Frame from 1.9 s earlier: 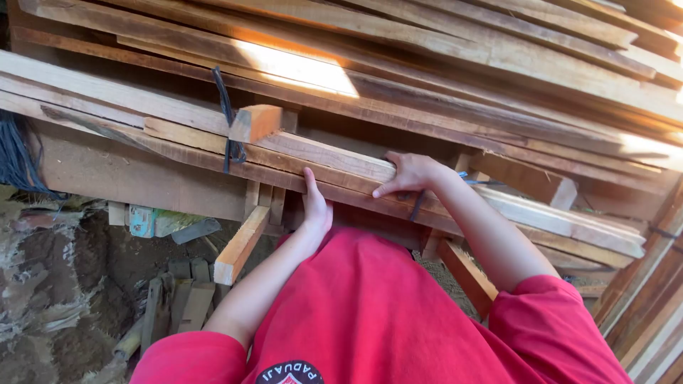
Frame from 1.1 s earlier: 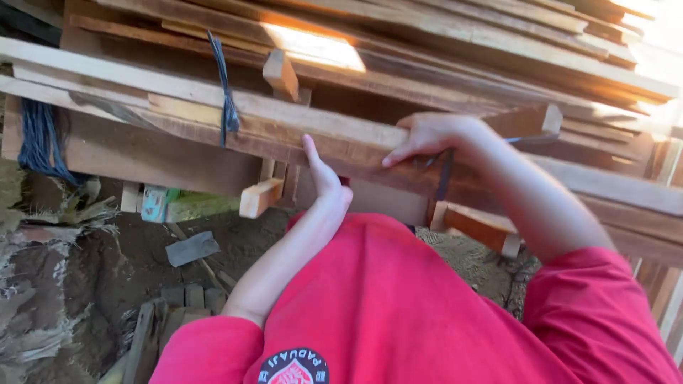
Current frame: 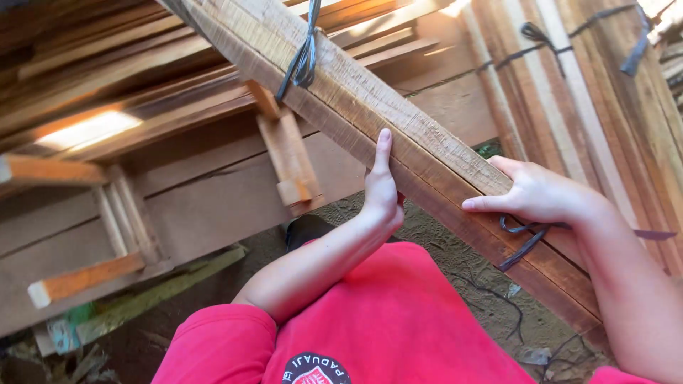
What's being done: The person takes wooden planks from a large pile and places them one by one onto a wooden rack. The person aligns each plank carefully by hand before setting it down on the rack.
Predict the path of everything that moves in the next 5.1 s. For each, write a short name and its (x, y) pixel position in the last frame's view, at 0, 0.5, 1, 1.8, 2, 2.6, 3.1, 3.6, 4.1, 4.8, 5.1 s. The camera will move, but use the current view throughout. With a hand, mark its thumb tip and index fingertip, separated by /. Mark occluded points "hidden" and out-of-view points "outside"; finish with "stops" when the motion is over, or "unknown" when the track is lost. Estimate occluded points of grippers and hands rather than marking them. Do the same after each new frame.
tied bundle of wooden planks: (406, 149) (506, 101) (520, 64) outside outside outside outside outside outside outside outside
left hand: (383, 137)/(398, 144) (487, 90)/(470, 111) (508, 55)/(489, 76) outside outside outside outside outside outside outside outside
right hand: (472, 209)/(480, 190) (561, 152)/(556, 137) (582, 111)/(577, 96) outside/(534, 2) outside outside outside outside outside outside outside

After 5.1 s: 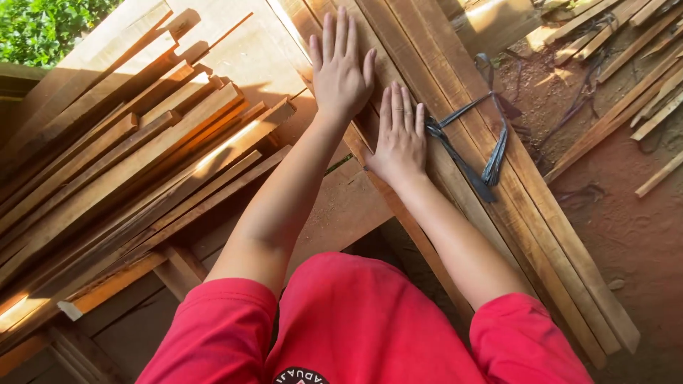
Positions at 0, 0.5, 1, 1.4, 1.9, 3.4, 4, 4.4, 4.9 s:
tied bundle of wooden planks: (374, 96) (389, 101) (392, 153) (401, 224) (401, 224) hidden hidden hidden hidden
pale wooden plank: (96, 187) (96, 187) (96, 187) (96, 187) (96, 187) (96, 187) (96, 187) (96, 187) (183, 202)
left hand: (373, 50)/(346, 16) (381, 85)/(358, 41) (326, 189)/(313, 156) (301, 255)/(282, 227) (228, 337)/(195, 323) outside outside outside (68, 311)/(38, 297)
right hand: (356, 141)/(391, 89) (364, 147)/(396, 96) (368, 198)/(401, 160) (322, 268)/(342, 232) (246, 338)/(248, 312) (67, 340)/(87, 334) (65, 344)/(86, 335) (70, 369)/(76, 360) (98, 286)/(79, 259)

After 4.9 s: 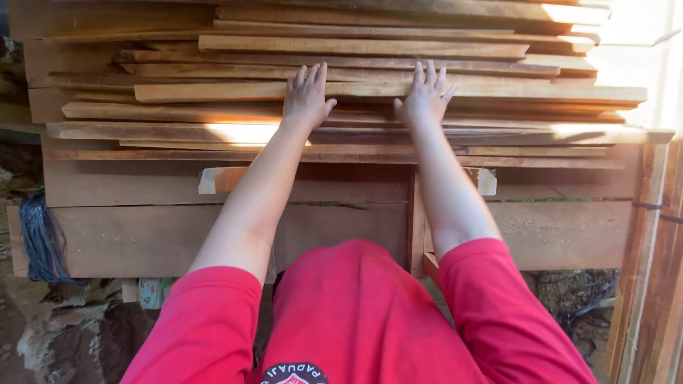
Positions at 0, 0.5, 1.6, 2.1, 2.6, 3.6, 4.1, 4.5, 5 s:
pale wooden plank: (384, 91) (366, 102) (352, 128) (343, 168) (356, 174) (347, 210) (349, 231) (351, 235) (350, 239)
left hand: (333, 100)/(321, 63) (280, 103)/(279, 97) (292, 142)/(295, 114) (296, 179)/(291, 164) (302, 176)/(306, 168) (318, 217)/(303, 200) (313, 238)/(307, 224) (312, 242)/(308, 228) (308, 250)/(304, 238)
right hand: (397, 100)/(422, 62) (374, 108)/(383, 92) (388, 151)/(391, 124) (370, 187)/(376, 167) (374, 184)/(373, 170) (361, 222)/(371, 207) (364, 244)/(371, 229) (367, 247)/(374, 230) (375, 252)/(382, 238)

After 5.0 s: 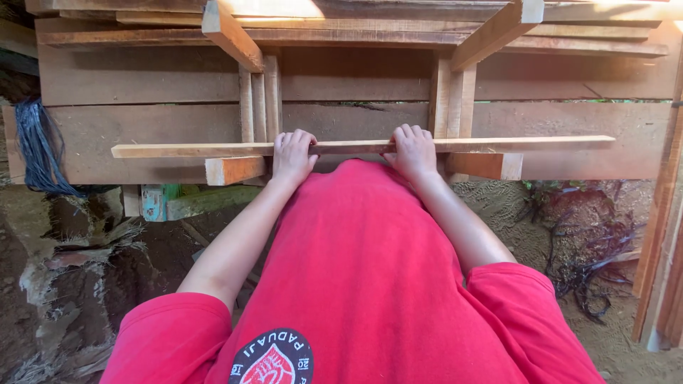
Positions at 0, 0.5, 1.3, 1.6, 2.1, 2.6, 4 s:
long reddish-brown wooden plank: (354, 37) (354, 37) (354, 37) (354, 37) (354, 37) (353, 39) outside
left hand: (316, 158)/(313, 144) (316, 152)/(314, 138) (314, 156)/(314, 140) (321, 150)/(314, 140) (312, 40)/(299, 63) (299, 14)/(294, 46) outside
right hand: (387, 158)/(396, 141) (376, 155)/(384, 136) (386, 153)/(394, 140) (385, 146)/(394, 140) (417, 27)/(417, 50) (424, 12)/(418, 36) outside

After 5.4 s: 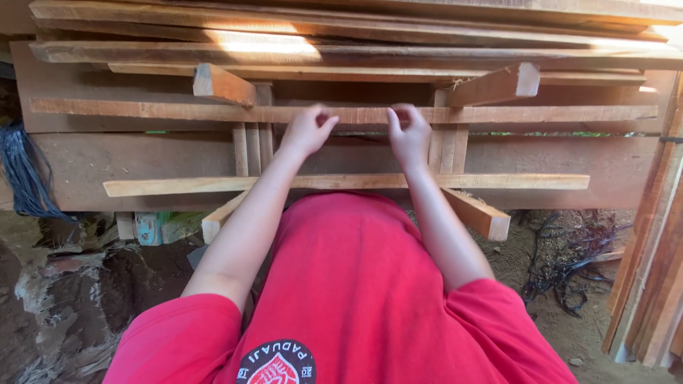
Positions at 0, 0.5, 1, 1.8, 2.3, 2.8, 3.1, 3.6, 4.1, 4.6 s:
long reddish-brown wooden plank: (350, 115) (343, 136) (344, 165) (343, 165) (344, 178) (343, 167) (348, 170) (348, 164) (347, 167) (345, 170)
left hand: (338, 120)/(330, 118) (335, 162)/(317, 123) (329, 178)/(318, 154) (328, 179)/(317, 157) (323, 186)/(322, 168) (319, 176)/(319, 160) (326, 180)/(320, 165) (326, 178)/(324, 157) (326, 178)/(321, 159) (325, 181)/(320, 162)
right hand: (385, 111)/(389, 110) (362, 135)/(365, 127) (360, 165)/(362, 155) (362, 170)/(373, 159) (365, 190)/(364, 168) (366, 178)/(366, 157) (367, 180)/(370, 162) (363, 175)/(373, 161) (363, 176)/(372, 163) (361, 179)/(369, 165)

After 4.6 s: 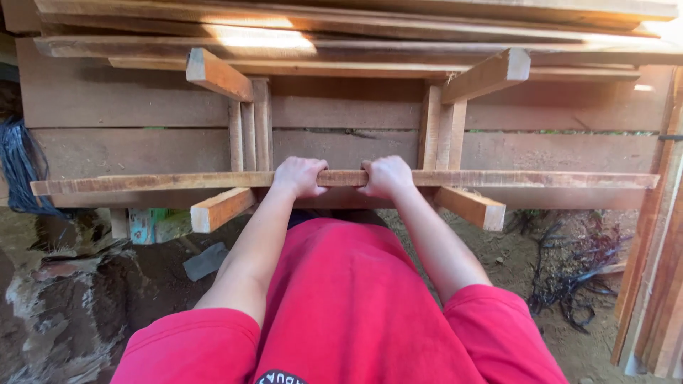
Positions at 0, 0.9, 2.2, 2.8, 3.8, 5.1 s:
short tan wooden plank: (369, 69) (372, 94) (361, 102) (362, 117) (355, 164) (358, 148)
left hand: (324, 190)/(319, 170) (299, 80)/(296, 96) (270, 92)/(277, 100) (282, 106)/(281, 125) (313, 167)/(307, 153) (335, 188)/(340, 145)
right hand: (360, 188)/(369, 174) (394, 81)/(397, 97) (402, 96)/(399, 108) (382, 110)/(374, 129) (363, 163)/(371, 160) (355, 146)/(363, 134)

